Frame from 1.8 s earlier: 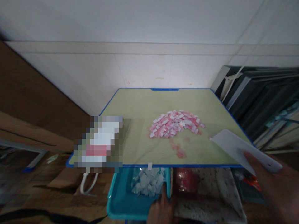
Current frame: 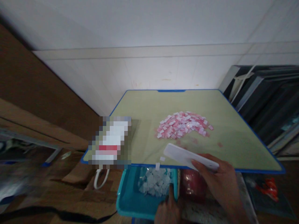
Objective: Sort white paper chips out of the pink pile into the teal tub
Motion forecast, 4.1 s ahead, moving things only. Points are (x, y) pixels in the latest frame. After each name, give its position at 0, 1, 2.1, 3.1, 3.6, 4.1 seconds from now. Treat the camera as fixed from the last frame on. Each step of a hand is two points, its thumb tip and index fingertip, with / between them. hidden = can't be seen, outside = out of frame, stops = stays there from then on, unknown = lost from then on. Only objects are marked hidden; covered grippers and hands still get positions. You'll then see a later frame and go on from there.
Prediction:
white plastic scraper: (191, 158) (194, 165) (186, 163) (201, 163) (166, 174) (176, 170)
left hand: (177, 213)/(181, 202) outside/(181, 200) (185, 221)/(182, 200) outside/(183, 198) unknown
right hand: (194, 160)/(190, 160) (197, 167)/(193, 167) (189, 167)/(186, 166) (204, 166)/(203, 165) (175, 186)/(165, 175) (188, 181)/(176, 172)

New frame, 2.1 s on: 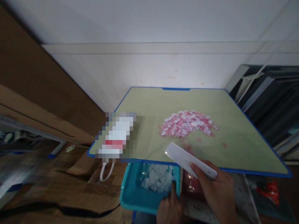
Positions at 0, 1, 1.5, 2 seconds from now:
white plastic scraper: (190, 161) (205, 161) (170, 170) (180, 167)
right hand: (193, 165)/(190, 164) (209, 165)/(207, 164) (179, 183)/(170, 171) (193, 179)/(181, 169)

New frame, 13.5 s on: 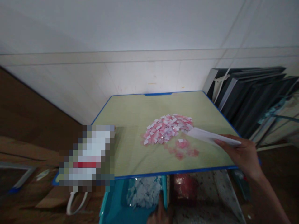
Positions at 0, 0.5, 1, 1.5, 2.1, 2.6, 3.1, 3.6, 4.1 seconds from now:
white plastic scraper: (214, 138) (206, 138) (219, 139) (213, 139) (215, 139) (211, 137) (209, 138) (210, 137) (217, 140)

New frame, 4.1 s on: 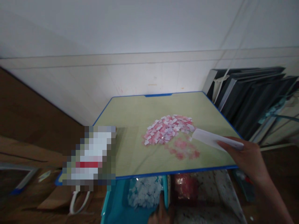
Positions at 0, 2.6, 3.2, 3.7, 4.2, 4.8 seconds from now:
white plastic scraper: (217, 140) (180, 150) (194, 133) (190, 139) (193, 147) (194, 154)
small bunch of translucent pink chips: (184, 149) (191, 156) (193, 158) (194, 160) (196, 165) hidden
right hand: (219, 142)/(218, 140) (188, 149)/(183, 149) (198, 134)/(200, 136) (194, 139)/(195, 139) (196, 148)/(200, 148) (198, 156)/(202, 155)

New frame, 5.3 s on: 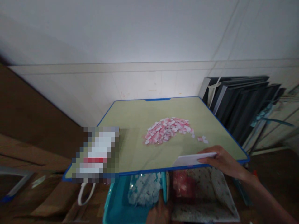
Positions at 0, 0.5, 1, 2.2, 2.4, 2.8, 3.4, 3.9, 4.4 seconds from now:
white plastic scraper: (194, 159) (238, 150) (225, 140) (157, 173) (159, 179) (215, 150) (224, 146) (222, 146) (217, 151)
white paper chip: (206, 142) (205, 141) (198, 151) (141, 169) hidden hidden hidden hidden hidden
pinkish-white paper chip: (199, 139) (199, 139) (199, 139) (199, 139) (199, 139) (199, 139) (199, 139) (198, 140) (188, 152)
left hand: outside/(173, 196) (172, 220)/(173, 195) (164, 216)/(173, 196) outside/(172, 190) outside/(172, 192) outside/(173, 199) outside/(172, 198) outside/(172, 197) outside/(172, 199)
right hand: (199, 161)/(198, 162) (242, 153)/(238, 152) (228, 146)/(226, 144) (164, 175)/(155, 175) (167, 177)/(158, 177) (218, 155)/(215, 153) (227, 149)/(226, 148) (224, 150)/(224, 149) (220, 156)/(218, 155)

